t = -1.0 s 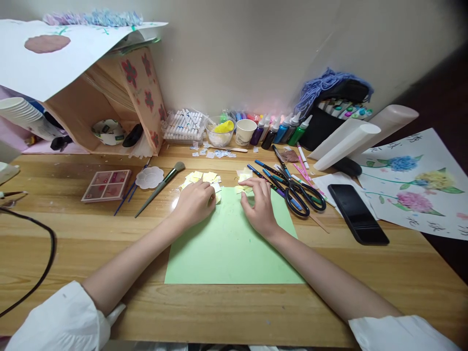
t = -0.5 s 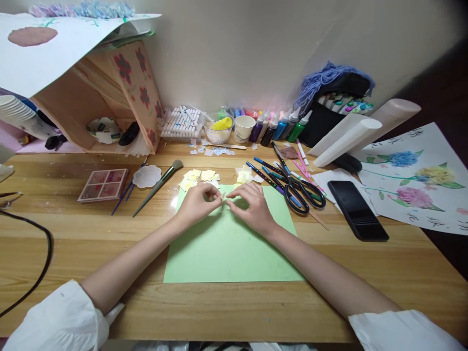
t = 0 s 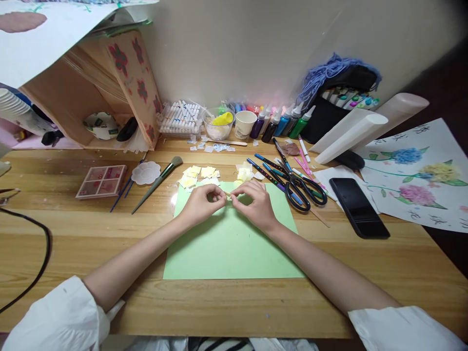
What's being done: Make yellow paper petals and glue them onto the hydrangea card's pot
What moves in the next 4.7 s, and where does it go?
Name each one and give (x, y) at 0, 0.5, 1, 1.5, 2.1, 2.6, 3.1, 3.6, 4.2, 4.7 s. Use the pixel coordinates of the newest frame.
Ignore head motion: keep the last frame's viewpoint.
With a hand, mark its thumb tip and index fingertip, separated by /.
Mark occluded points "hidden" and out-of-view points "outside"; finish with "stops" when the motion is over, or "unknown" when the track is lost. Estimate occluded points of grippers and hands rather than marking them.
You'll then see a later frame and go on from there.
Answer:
left hand: (227, 199)/(225, 201) (225, 196)/(226, 195) (226, 199)/(224, 197) (228, 200)/(219, 191) (226, 203)/(220, 195) (225, 198)/(217, 191) (228, 199)/(228, 193) (229, 198)/(230, 194) (228, 198)/(233, 196) (230, 197)/(229, 198)

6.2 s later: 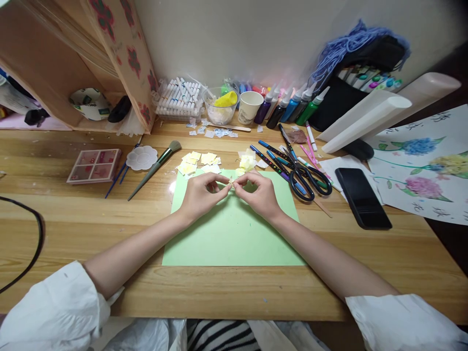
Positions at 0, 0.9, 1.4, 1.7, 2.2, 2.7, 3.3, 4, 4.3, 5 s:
right hand: (235, 185)/(235, 188) (234, 184)/(233, 185) (238, 181)/(234, 179) (237, 181)/(237, 182) (236, 185)/(239, 188) (236, 183)/(238, 186) stops

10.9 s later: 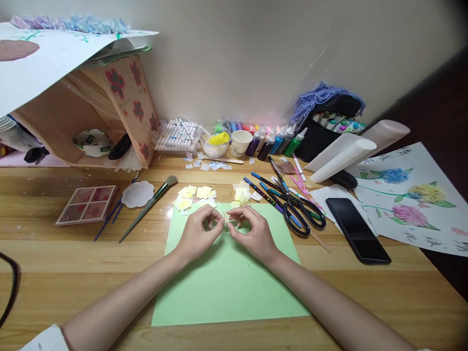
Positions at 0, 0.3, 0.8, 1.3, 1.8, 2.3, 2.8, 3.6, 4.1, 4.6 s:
small pale yellow paper square: (227, 219) (227, 222) (226, 221) (226, 218) (242, 194) hidden hidden hidden hidden hidden
left hand: (223, 220)/(220, 225) (223, 223)/(221, 226) (220, 222)/(219, 224) (217, 220)/(217, 222) (217, 212)/(216, 216) (202, 201)/(203, 199) (211, 213)/(207, 216) (230, 221)/(227, 225) (231, 226)/(225, 224) (232, 226)/(227, 224)
right hand: (230, 223)/(228, 217) (233, 220)/(232, 222) (231, 221)/(231, 217) (235, 214)/(237, 217) (235, 214)/(239, 199) (256, 197)/(260, 188) (252, 203)/(251, 200) (231, 224)/(229, 222) stops

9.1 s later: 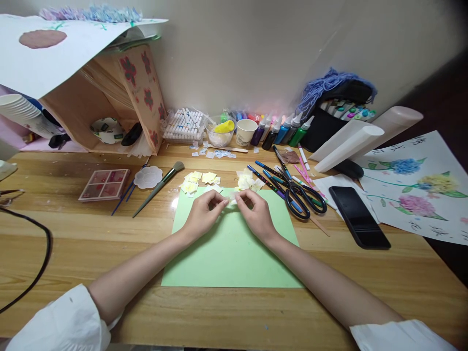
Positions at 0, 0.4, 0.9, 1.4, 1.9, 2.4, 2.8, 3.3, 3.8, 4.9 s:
small pale yellow paper square: (231, 196) (256, 183) hidden hidden hidden hidden hidden hidden hidden hidden
small pale yellow paper square: hidden hidden hidden hidden hidden hidden (205, 177) (231, 200) stops
left hand: (229, 200)/(225, 205) (227, 198)/(224, 202) (211, 191)/(212, 191) (204, 190)/(203, 192) (203, 192)/(202, 195) (203, 191)/(203, 194) (203, 180)/(203, 181) (233, 200)/(229, 204) stops
right hand: (236, 197)/(235, 201) (253, 186)/(254, 175) (257, 185)/(258, 174) (252, 194)/(255, 178) (250, 195)/(247, 181) (249, 195)/(244, 182) (246, 196)/(240, 188) (235, 203)/(233, 203) (236, 204)/(232, 205) (236, 204)/(236, 206)

